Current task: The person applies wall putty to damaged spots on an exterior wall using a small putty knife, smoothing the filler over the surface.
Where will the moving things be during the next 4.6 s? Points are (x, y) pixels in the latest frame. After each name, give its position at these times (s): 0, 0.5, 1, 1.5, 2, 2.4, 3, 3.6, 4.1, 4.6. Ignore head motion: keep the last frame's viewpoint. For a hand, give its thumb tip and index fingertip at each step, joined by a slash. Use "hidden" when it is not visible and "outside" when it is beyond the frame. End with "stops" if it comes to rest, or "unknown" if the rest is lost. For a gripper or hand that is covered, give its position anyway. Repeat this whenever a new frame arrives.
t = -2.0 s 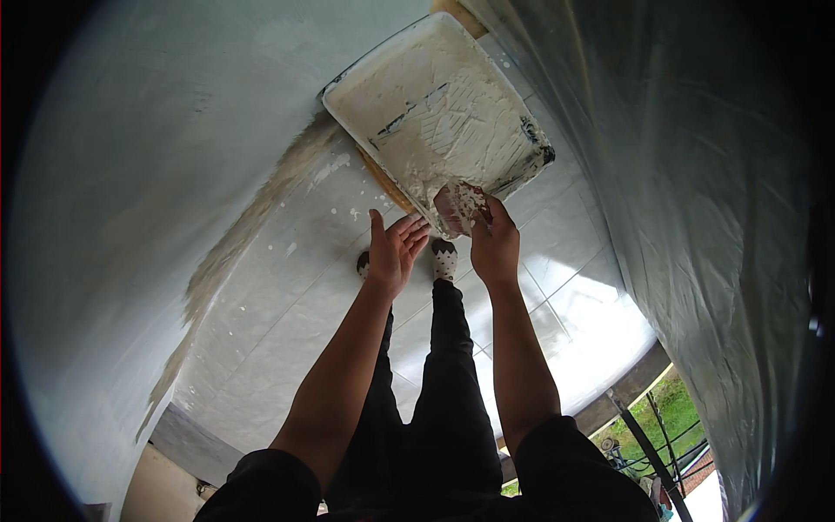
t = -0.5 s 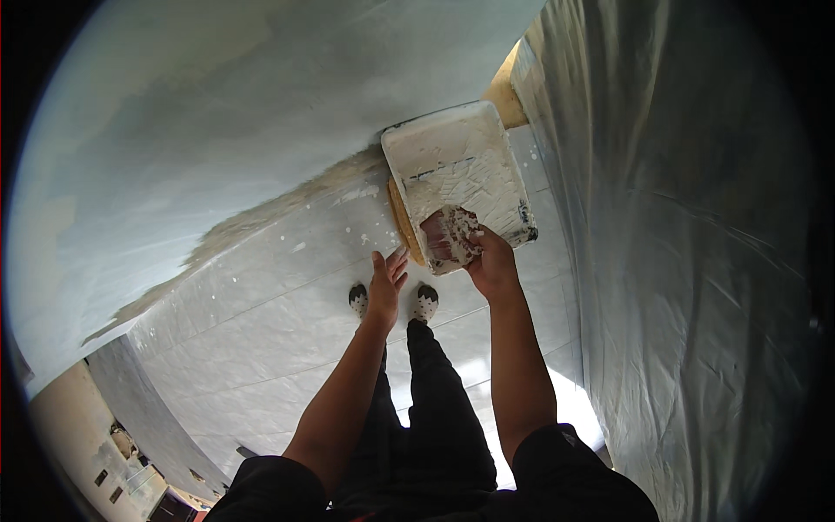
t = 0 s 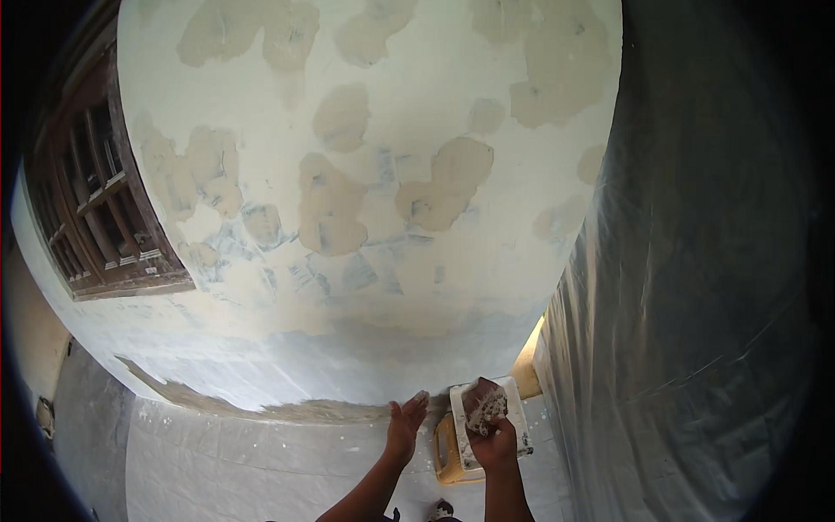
red plastic putty knife: (485, 406) (376, 307) (309, 138) (202, 54) (137, 18) (141, 22) (148, 59) (146, 34) (161, 8) (149, 32)
left hand: (388, 400)/(421, 393) (220, 313)/(280, 276) (161, 171)/(212, 123) (114, 86)/(128, 53) (136, 48)/(129, 23) (137, 48)/(134, 18) (129, 50)/(128, 23) (130, 50)/(128, 22) unknown
right hand: (490, 421)/(482, 401) (389, 322)/(382, 288) (315, 149)/(320, 130) (205, 51)/(211, 43) (132, 26)/(147, 7) (146, 28)/(143, 14) (161, 64)/(144, 55) (159, 35)/(137, 30) (174, 12)/(155, 4) (161, 37)/(144, 28)

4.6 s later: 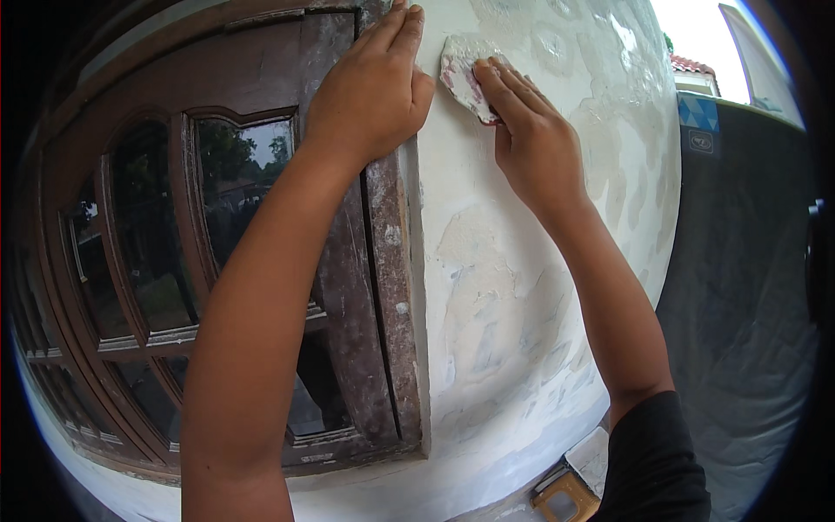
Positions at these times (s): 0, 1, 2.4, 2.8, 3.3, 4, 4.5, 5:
red plastic putty knife: (472, 76) (487, 157) (483, 124) (475, 92) (462, 103) (518, 257) (601, 440) (654, 491)
left hand: (411, 69)/(402, 13) (396, 70)/(388, 14) (395, 75)/(388, 16) unknown
right hand: (504, 107)/(480, 65) (514, 177)/(492, 136) (513, 147)/(487, 110) (509, 122)/(482, 79) (496, 126)/(470, 86) (543, 277)/(528, 238) (600, 460)/(599, 441) (652, 501)/(650, 503)

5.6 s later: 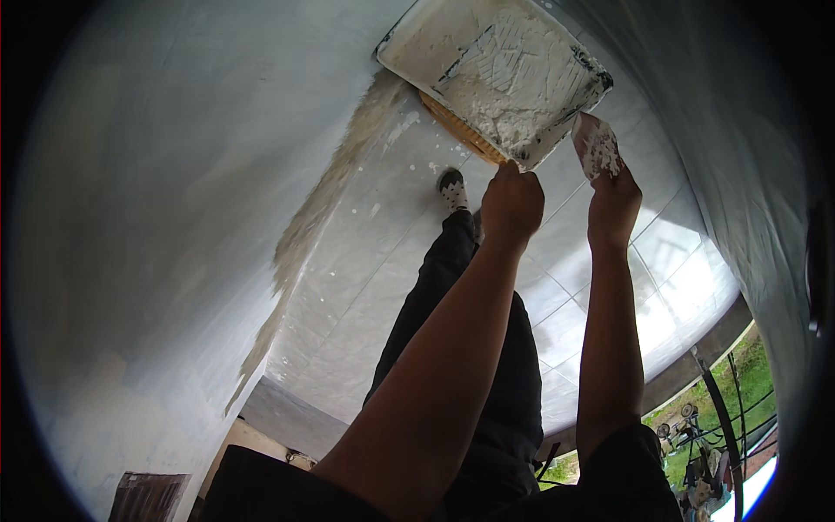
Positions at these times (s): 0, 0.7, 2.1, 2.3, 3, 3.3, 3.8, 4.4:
red plastic putty knife: (596, 147) (522, 135) (512, 139) (513, 125) (510, 123) (500, 125) (497, 123) (564, 99)
left hand: (522, 176)/(518, 176) (465, 161)/(481, 154) (462, 162)/(484, 154) (462, 161)/(486, 154) (463, 161)/(486, 154) (462, 161)/(485, 154) (464, 160)/(484, 155) (432, 167)/(456, 152)
right hand: (602, 168)/(600, 155) (545, 136)/(538, 124) (526, 131)/(521, 121) (529, 120)/(526, 117) (524, 119)/(521, 114) (515, 124)/(512, 115) (511, 116)/(512, 113) (591, 106)/(567, 79)

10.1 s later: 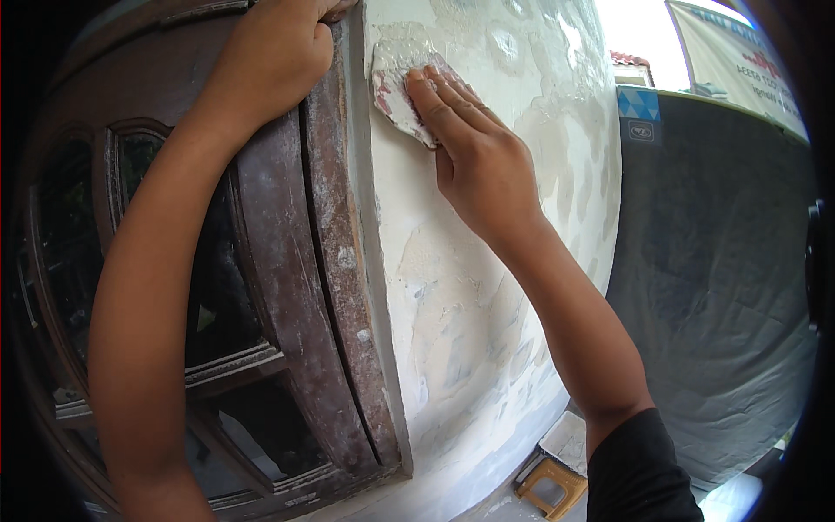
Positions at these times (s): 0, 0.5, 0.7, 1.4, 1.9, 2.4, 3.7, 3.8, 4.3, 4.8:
red plastic putty knife: (410, 89) (409, 106) (443, 50) (410, 116) (417, 138) (432, 137) (422, 87) (434, 107) (451, 50) (437, 46)
right hand: (453, 127)/(418, 82) (452, 128)/(412, 81) (476, 87)/(442, 37) (456, 141)/(414, 95) (471, 155)/(427, 107) (476, 146)/(438, 98) (463, 118)/(433, 70) (475, 129)/(446, 79) (487, 91)/(456, 43) (475, 75)/(437, 32)

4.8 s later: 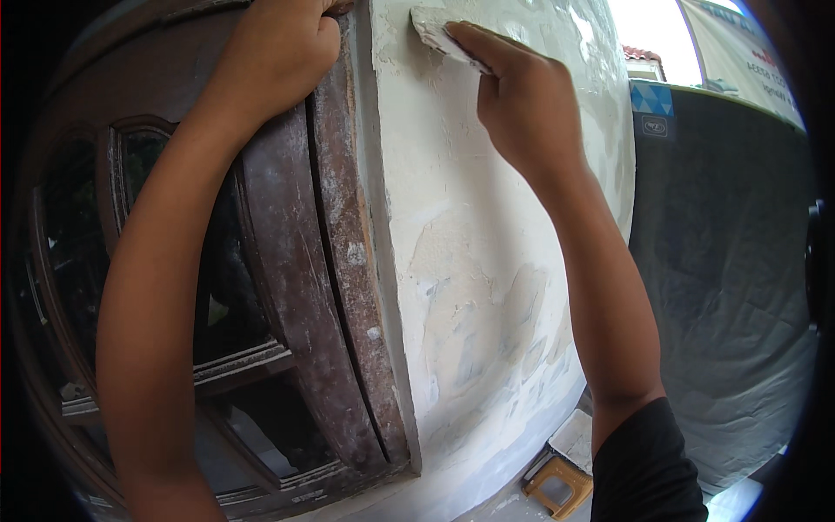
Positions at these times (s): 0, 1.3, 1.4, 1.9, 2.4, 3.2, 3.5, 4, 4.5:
red plastic putty knife: (449, 37) (484, 17) (524, 12) (487, 27) (511, 14) (449, 75) (407, 123) (443, 116) (456, 94)
left hand: (319, 15)/outside (316, 16)/outside (315, 18)/outside (312, 16)/outside (327, 14)/outside (307, 20)/outside (311, 18)/outside (304, 23)/outside (304, 21)/outside
right hand: (489, 66)/(449, 23) (520, 48)/(486, 12) (528, 29)/outside (523, 71)/(489, 23) (525, 45)/outside (489, 98)/(448, 49) (449, 131)/(410, 84) (493, 127)/(446, 81) (502, 120)/(467, 64)

